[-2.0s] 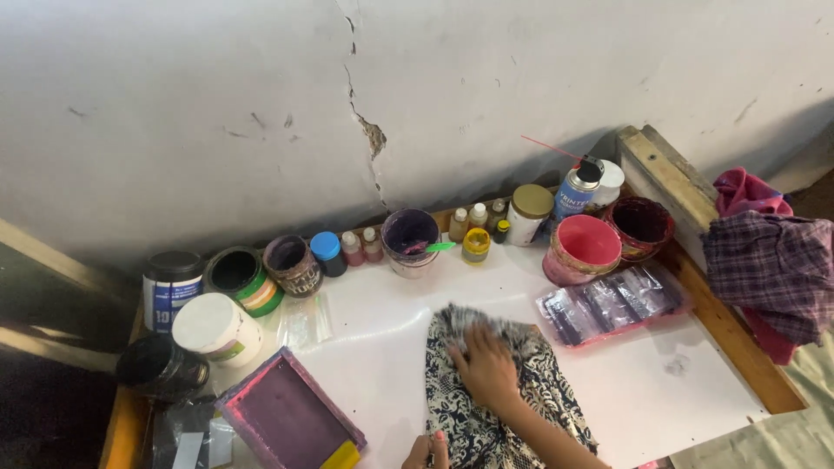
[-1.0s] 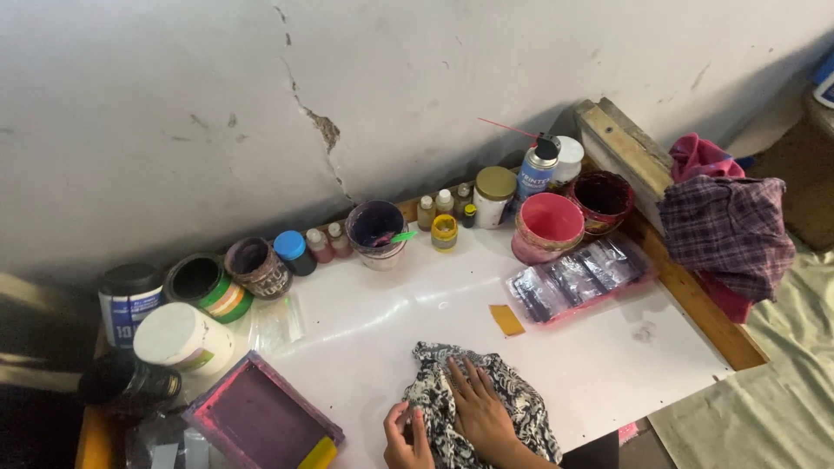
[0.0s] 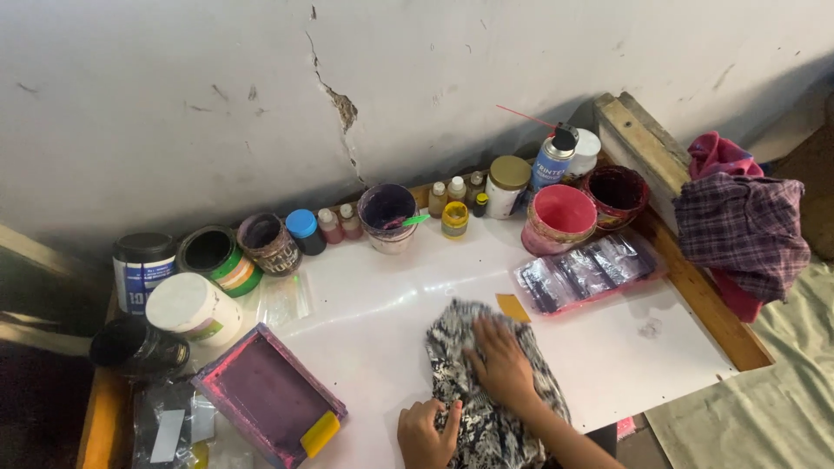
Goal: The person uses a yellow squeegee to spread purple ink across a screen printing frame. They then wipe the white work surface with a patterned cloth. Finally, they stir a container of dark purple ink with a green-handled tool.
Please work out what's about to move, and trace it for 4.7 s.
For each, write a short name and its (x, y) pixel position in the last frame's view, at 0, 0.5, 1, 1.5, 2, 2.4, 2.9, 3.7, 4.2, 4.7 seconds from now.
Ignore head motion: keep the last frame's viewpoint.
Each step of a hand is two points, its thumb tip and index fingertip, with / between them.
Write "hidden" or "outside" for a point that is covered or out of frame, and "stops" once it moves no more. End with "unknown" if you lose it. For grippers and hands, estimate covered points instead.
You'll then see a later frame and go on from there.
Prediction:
black-and-white patterned cloth: (493, 391) (494, 388) (489, 373) (491, 388) (450, 345) (425, 374) (428, 352) (428, 370) (419, 365) (457, 333)
left hand: (458, 400)/(445, 420) (455, 404)/(441, 419) (453, 403)/(443, 416) (435, 399)/(436, 417) (443, 396)/(436, 400) (448, 404)/(445, 419) (444, 396)/(443, 413) (445, 396)/(445, 416) (440, 393)/(441, 413) (432, 400)/(426, 401)
right hand: (462, 350)/(477, 316) (473, 333)/(485, 309) (459, 291)/(480, 271) (492, 371)/(495, 340) (422, 305)/(431, 276) (421, 371)/(418, 336) (414, 308)/(412, 283) (442, 354)/(406, 325) (389, 332)/(386, 302) (464, 288)/(479, 265)

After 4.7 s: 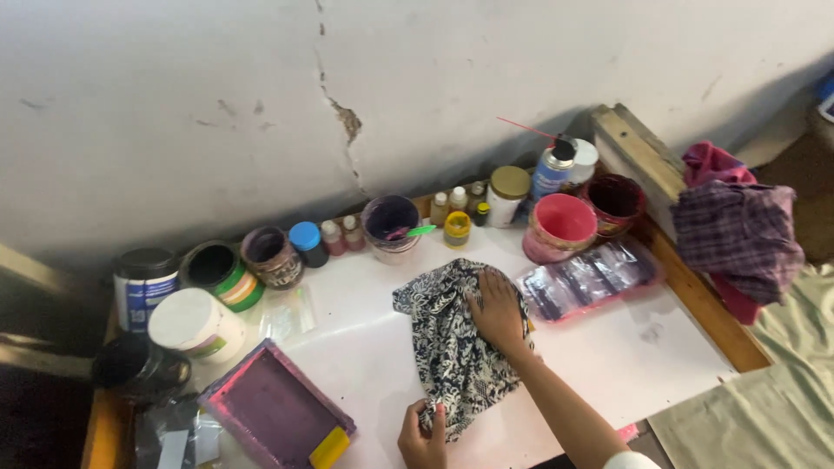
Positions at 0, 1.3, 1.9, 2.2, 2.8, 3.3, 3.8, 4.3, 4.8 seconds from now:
black-and-white patterned cloth: (463, 339) (534, 384) (530, 401) (554, 389) (549, 396) (523, 421) (549, 403) (546, 390) (532, 414)
left hand: (439, 406)/(433, 408) (462, 410)/(454, 412) (485, 405)/(470, 387) (495, 417)/(481, 401) (490, 417)/(462, 431) (516, 442)/(476, 380) (499, 423)/(478, 426) (512, 429)/(484, 417) (514, 437)/(486, 413)
right hand: (467, 293)/(481, 270) (570, 360)/(562, 344) (551, 383)/(544, 353) (582, 352)/(603, 329) (601, 360)/(594, 372) (521, 415)/(491, 396) (564, 358)/(567, 327) (573, 355)/(607, 333) (541, 405)/(529, 376)

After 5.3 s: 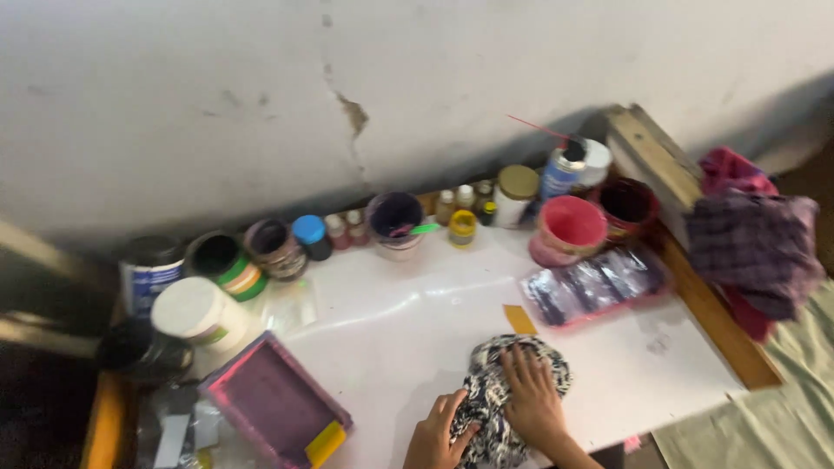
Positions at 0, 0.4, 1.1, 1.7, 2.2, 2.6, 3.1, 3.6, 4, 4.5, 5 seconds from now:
black-and-white patterned cloth: (508, 393) (430, 367) (397, 372) (461, 358) (521, 409) (592, 369) (628, 366) stops
left hand: (477, 424)/(466, 390) (452, 424)/(439, 396) (422, 408)/(418, 402) (421, 401)/(411, 381) (493, 410)/(493, 395) (512, 417)/(511, 398) (507, 413)/(507, 402) (455, 388)/(457, 398) (440, 367)/(430, 350) (420, 275)/(386, 266) (424, 248)/(374, 235)
right hand: (507, 403)/(505, 350) (405, 321)/(387, 305) (348, 356)/(334, 334) (455, 321)/(458, 298) (508, 416)/(505, 387) (603, 373)/(606, 366) (548, 367)/(559, 342) (543, 356)/(551, 340) (437, 366)/(434, 336) (423, 310)/(422, 287) (433, 306)/(424, 287)

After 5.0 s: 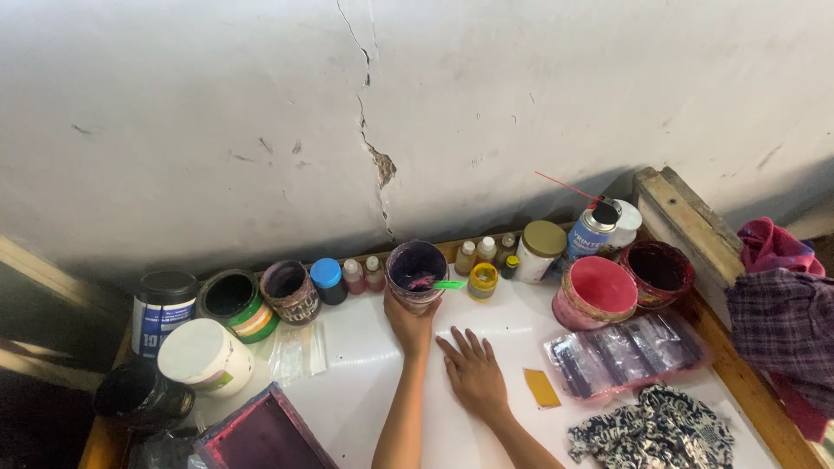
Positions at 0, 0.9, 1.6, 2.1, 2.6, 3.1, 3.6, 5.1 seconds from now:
tub of dark purple ink: (417, 275) (432, 371) (458, 394) (463, 402) (462, 405) (463, 406) (466, 405) (471, 413)
green-handled spatula: (439, 284) (439, 284) (469, 450) (500, 441) (482, 436) (487, 445) (497, 452) (505, 446)
left hand: (441, 296)/(391, 279) (463, 399)/(412, 353) (458, 402)/(415, 370) (470, 412)/(424, 377) (476, 415)/(425, 379) (472, 414)/(426, 381) (478, 418)/(428, 379) (468, 414)/(437, 387)
right hand: (447, 360)/(439, 338) (453, 373)/(447, 352) outside/(467, 446) (505, 443)/(497, 430) (481, 432)/(473, 416) (494, 454)/(487, 439) (503, 462)/(496, 448) (515, 438)/(506, 431)

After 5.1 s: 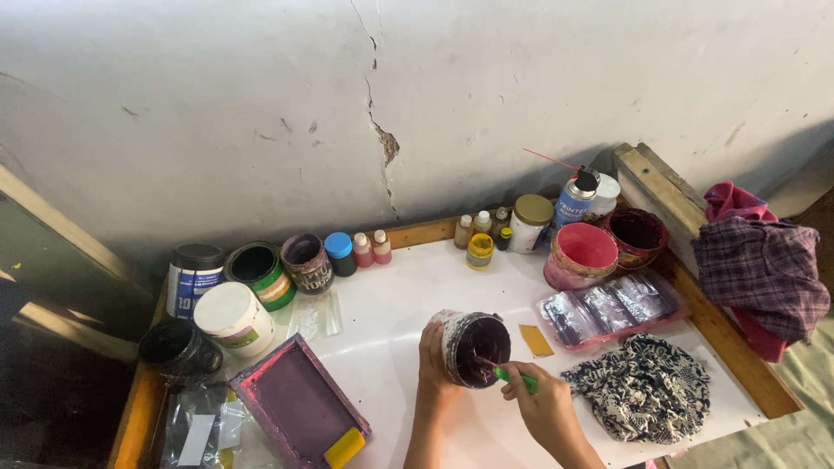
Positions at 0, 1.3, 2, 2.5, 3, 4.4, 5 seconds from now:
tub of dark purple ink: (472, 348) (463, 340) (460, 339) (453, 334) (450, 332) stops
green-handled spatula: (502, 373) (486, 373) (496, 360) (493, 359) (495, 356) (501, 355) (503, 357)
left hand: (470, 354)/(442, 331) (469, 353)/(428, 326) (476, 359)/(427, 327) (477, 361)/(423, 323) (473, 362)/(420, 323) stops
right hand: (511, 372)/(503, 369) (512, 375)/(499, 378) (532, 372)/(518, 370) (533, 376)/(519, 371) (538, 375)/(523, 369) (542, 384)/(528, 374) (545, 384)/(531, 375)

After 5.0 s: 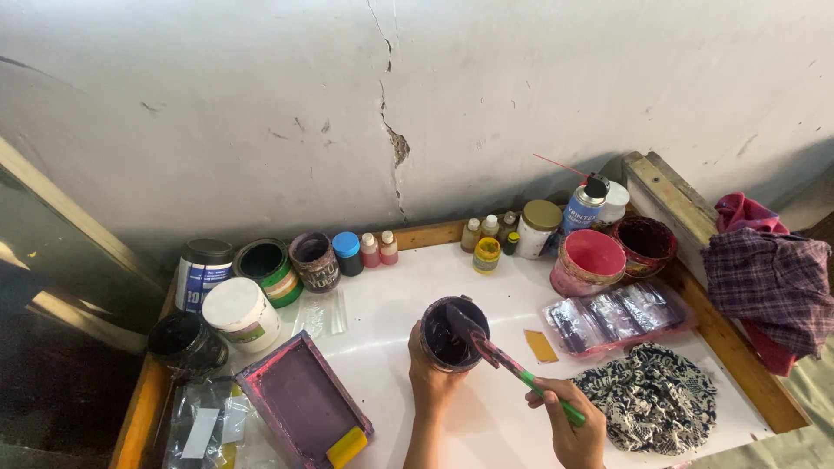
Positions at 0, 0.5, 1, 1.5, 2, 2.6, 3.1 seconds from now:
tub of dark purple ink: (453, 334) (477, 350) (488, 360) (485, 365) (474, 353) (489, 365) (483, 359)
green-handled spatula: (508, 363) (519, 347) (513, 329) (489, 340) (510, 332) (494, 334) (496, 349)
left hand: (475, 357)/(420, 325) (491, 373)/(440, 333) (499, 391)/(457, 340) (497, 398)/(459, 338) (492, 385)/(444, 333) (501, 397)/(460, 340) (496, 392)/(452, 336)
right hand: (550, 393)/(536, 383) (532, 345)/(528, 337) (513, 316)/(509, 326) (475, 336)/(474, 336) (510, 323)/(510, 331) (485, 326)/(487, 330) (492, 351)/(489, 348)

